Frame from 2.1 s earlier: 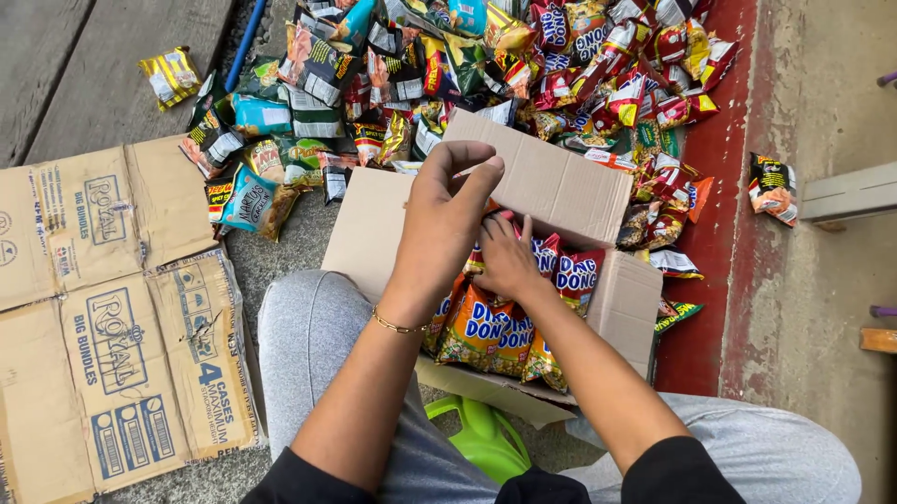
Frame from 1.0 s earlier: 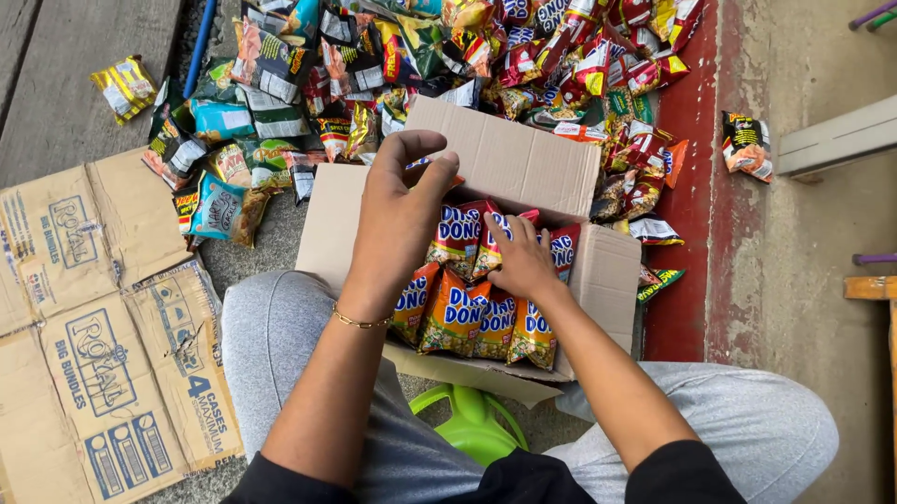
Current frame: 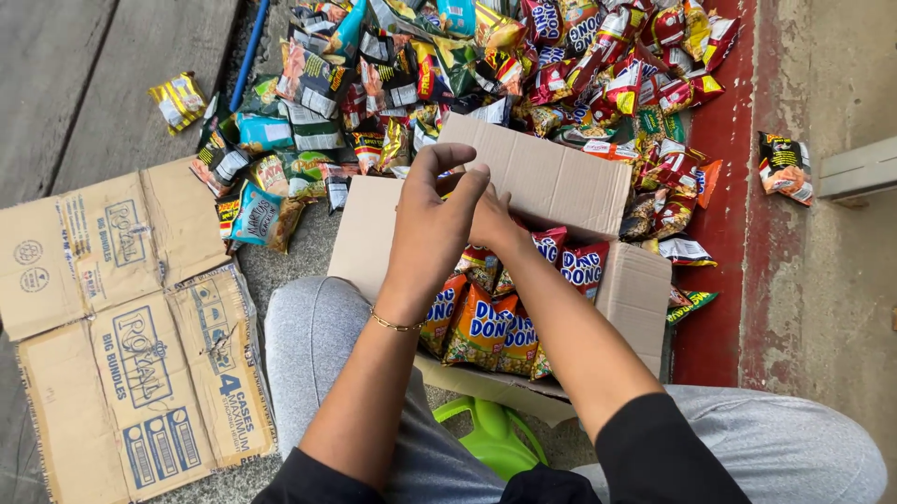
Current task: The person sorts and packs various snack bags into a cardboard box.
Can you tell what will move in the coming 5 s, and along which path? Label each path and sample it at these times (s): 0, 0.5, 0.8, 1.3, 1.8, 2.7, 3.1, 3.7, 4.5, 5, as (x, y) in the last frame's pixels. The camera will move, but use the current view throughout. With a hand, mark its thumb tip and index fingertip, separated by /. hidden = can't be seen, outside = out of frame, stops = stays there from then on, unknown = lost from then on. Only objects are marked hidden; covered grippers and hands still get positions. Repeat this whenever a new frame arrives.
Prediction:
orange Ding Dong snack bag: hidden (590, 252) (626, 263) (612, 287) (595, 297) (533, 349) (530, 345) stops
left hand: (481, 169)/(469, 153) (587, 249)/(555, 222) (630, 274)/(605, 253) (620, 299)/(590, 265) (599, 316)/(564, 280) (483, 354)/(511, 311) (510, 337)/(517, 314) (339, 395)/(296, 381) unknown
right hand: (431, 210)/(449, 169) (590, 308)/(623, 201) (615, 338)/(705, 229) (594, 355)/(661, 253) (579, 345)/(622, 257) (544, 377)/(529, 316) (534, 381)/(529, 311) (551, 329)/(572, 272) (560, 346)/(566, 287) (566, 361)/(567, 313)

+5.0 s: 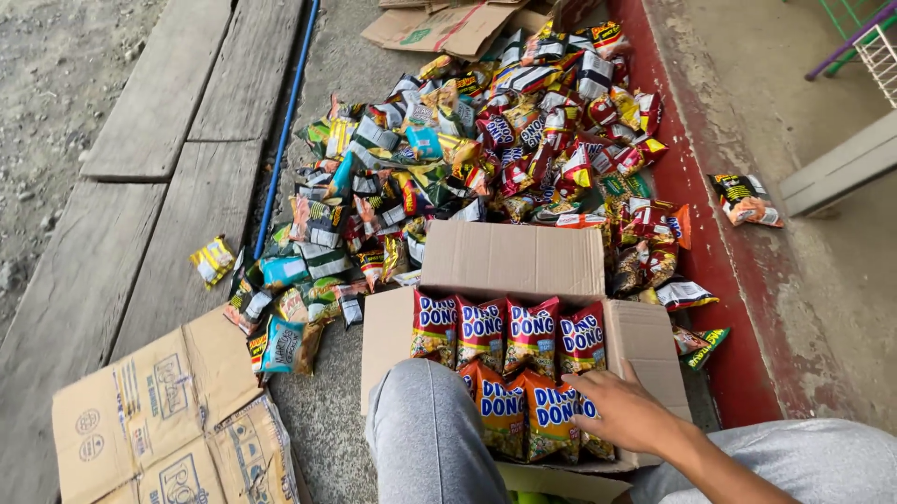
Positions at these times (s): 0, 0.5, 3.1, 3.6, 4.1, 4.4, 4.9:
small yellow-gold snack bag: hidden (284, 369) outside hidden hidden hidden hidden
right hand: (576, 421)/(569, 372) (569, 373)/(575, 311) outside outside (575, 418)/(612, 376) (620, 390)/(647, 391) (644, 396)/(657, 378)

